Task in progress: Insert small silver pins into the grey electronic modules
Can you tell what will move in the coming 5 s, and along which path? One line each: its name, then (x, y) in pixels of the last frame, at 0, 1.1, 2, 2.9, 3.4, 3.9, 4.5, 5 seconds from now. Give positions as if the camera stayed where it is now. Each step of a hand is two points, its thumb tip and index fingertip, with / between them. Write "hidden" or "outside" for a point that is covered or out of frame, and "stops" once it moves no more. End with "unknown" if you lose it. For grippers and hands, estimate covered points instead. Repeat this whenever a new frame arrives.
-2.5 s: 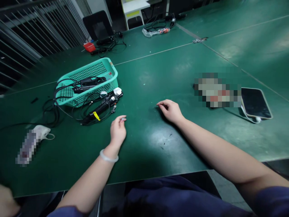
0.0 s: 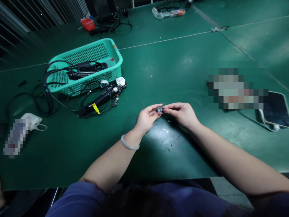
small grey electronic module: (159, 110) (160, 111) (155, 107) (159, 111) (154, 106) (160, 112) (160, 111) (156, 108)
small silver pin: hidden hidden (169, 121) (161, 110) hidden hidden hidden hidden
left hand: (162, 113)/(162, 105) (164, 115)/(160, 108) (157, 108)/(154, 104) (165, 114)/(159, 107) (158, 108)/(152, 104) (167, 117)/(159, 110) (165, 114)/(158, 109) (160, 109)/(154, 105)
right hand: (163, 110)/(162, 108) (162, 111)/(163, 110) (169, 122)/(169, 119) (165, 112)/(161, 110) (158, 120)/(158, 122) (164, 109)/(163, 111) (167, 106)/(164, 107) (164, 110)/(164, 109)

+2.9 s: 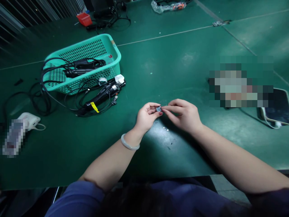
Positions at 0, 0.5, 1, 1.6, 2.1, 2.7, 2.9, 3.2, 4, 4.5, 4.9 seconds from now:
small grey electronic module: (159, 109) (154, 104) (160, 111) (160, 109) (156, 106) (159, 109) (159, 110) (159, 111) (159, 111) (159, 110) (153, 103)
left hand: (165, 112)/(159, 106) (158, 106)/(152, 102) (167, 115)/(159, 108) (165, 112)/(158, 107) (160, 108)/(154, 103) (162, 112)/(158, 107) (163, 114)/(158, 109) (165, 115)/(158, 110) (164, 114)/(158, 110) (164, 113)/(157, 108) (155, 104)/(150, 102)
right hand: (165, 110)/(161, 109) (158, 118)/(158, 120) (164, 107)/(164, 109) (167, 104)/(164, 105) (164, 108)/(164, 107) (164, 107)/(162, 107) (164, 108)/(160, 108) (163, 110)/(158, 110) (163, 109)/(159, 104) (164, 109)/(160, 99) (159, 119)/(156, 117)

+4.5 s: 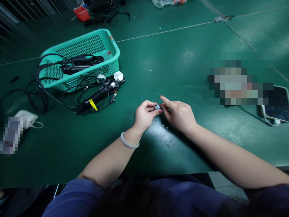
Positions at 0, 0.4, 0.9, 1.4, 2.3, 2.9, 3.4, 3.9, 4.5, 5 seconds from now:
small grey electronic module: (158, 107) (152, 101) (154, 103) (157, 105) (156, 105) (157, 106) (155, 103) (155, 104) (155, 104) (158, 105)
small silver pin: (165, 127) (165, 127) (165, 127) (165, 127) (165, 127) (165, 127) (165, 127) (165, 121) (164, 114) (164, 113)
small silver pin: hidden hidden (161, 110) (161, 103) hidden hidden hidden hidden hidden hidden
left hand: (163, 110)/(156, 105) (154, 101)/(149, 100) (158, 104)/(151, 101) (162, 107)/(154, 104) (160, 106)/(154, 104) (162, 108)/(155, 104) (159, 104)/(152, 102) (159, 104)/(152, 102) (159, 104)/(152, 102) (161, 108)/(155, 103)
right hand: (163, 106)/(159, 97) (158, 117)/(156, 115) (162, 111)/(160, 112) (166, 103)/(162, 103) (163, 106)/(158, 104) (164, 105)/(160, 102) (166, 126)/(167, 124) (163, 115)/(161, 114) (164, 115)/(166, 114) (169, 110)/(167, 112)

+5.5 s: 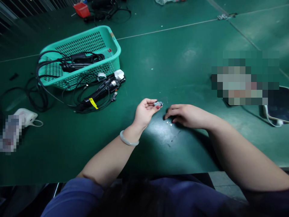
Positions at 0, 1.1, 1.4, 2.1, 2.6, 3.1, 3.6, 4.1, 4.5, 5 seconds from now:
small grey electronic module: (158, 104) (158, 104) (158, 104) (158, 104) (161, 107) (159, 105) (135, 103) (106, 116) (112, 115) (139, 104)
small silver pin: (169, 123) (157, 121) (161, 118) (163, 113) (163, 107) hidden hidden hidden hidden hidden
left hand: (162, 107)/(155, 102) (162, 106)/(155, 102) (162, 106)/(155, 102) (162, 106)/(155, 102) (166, 110)/(159, 104) (161, 105)/(156, 102) (132, 103)/(132, 101) (110, 115)/(108, 114) (112, 114)/(113, 113) (141, 102)/(142, 102)
right hand: (172, 119)/(165, 120) (160, 119)/(161, 121) (163, 116)/(164, 118) (167, 111)/(168, 112) (167, 105)/(166, 105) (170, 98)/(166, 100) (165, 99)/(162, 101) (165, 98)/(162, 100) (165, 99)/(161, 101) (157, 110)/(154, 104)

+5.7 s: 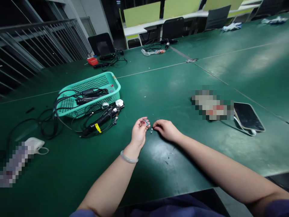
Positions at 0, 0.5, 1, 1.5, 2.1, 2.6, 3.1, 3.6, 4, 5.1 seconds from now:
small grey electronic module: (146, 122) (148, 123) (151, 124) (153, 124) (154, 124) (146, 120) (146, 121) (156, 128) (156, 127) (153, 125)
left hand: (147, 120)/(146, 119) (151, 123)/(149, 119) (156, 127)/(153, 120) (157, 127)/(154, 119) (156, 128)/(156, 120) (148, 122)/(147, 118) (147, 121)/(147, 118) (158, 127)/(155, 124) (158, 126)/(154, 124) (158, 127)/(152, 124)
right hand: (155, 127)/(153, 129) (157, 125)/(154, 125) (156, 125)/(154, 126) (157, 124)/(156, 125) (156, 124)/(156, 126) (156, 126)/(155, 126) (154, 127)/(154, 130) (157, 123)/(156, 127) (158, 122)/(154, 124) (157, 125)/(156, 126)

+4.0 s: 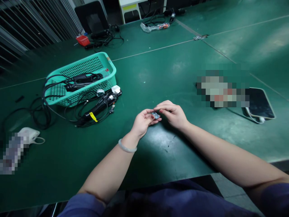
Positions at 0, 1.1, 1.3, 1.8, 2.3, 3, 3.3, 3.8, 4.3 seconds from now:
small grey electronic module: (156, 115) (153, 113) (153, 114) (149, 110) (144, 108) (152, 113) (156, 115) (158, 120) (147, 109)
left hand: (158, 114)/(154, 112) (158, 115)/(151, 112) (158, 116)/(151, 113) (150, 109)/(145, 109) (144, 108)/(142, 108) (155, 114)/(151, 108) (158, 115)/(157, 111) (161, 118)/(162, 116) (145, 109)/(144, 107)
right hand: (158, 110)/(154, 112) (157, 113)/(155, 114) (156, 113)/(155, 114) (157, 111)/(156, 112) (153, 117)/(152, 118) (160, 114)/(160, 115) (162, 113)/(161, 117) (161, 115)/(158, 121) (154, 119)/(153, 116)

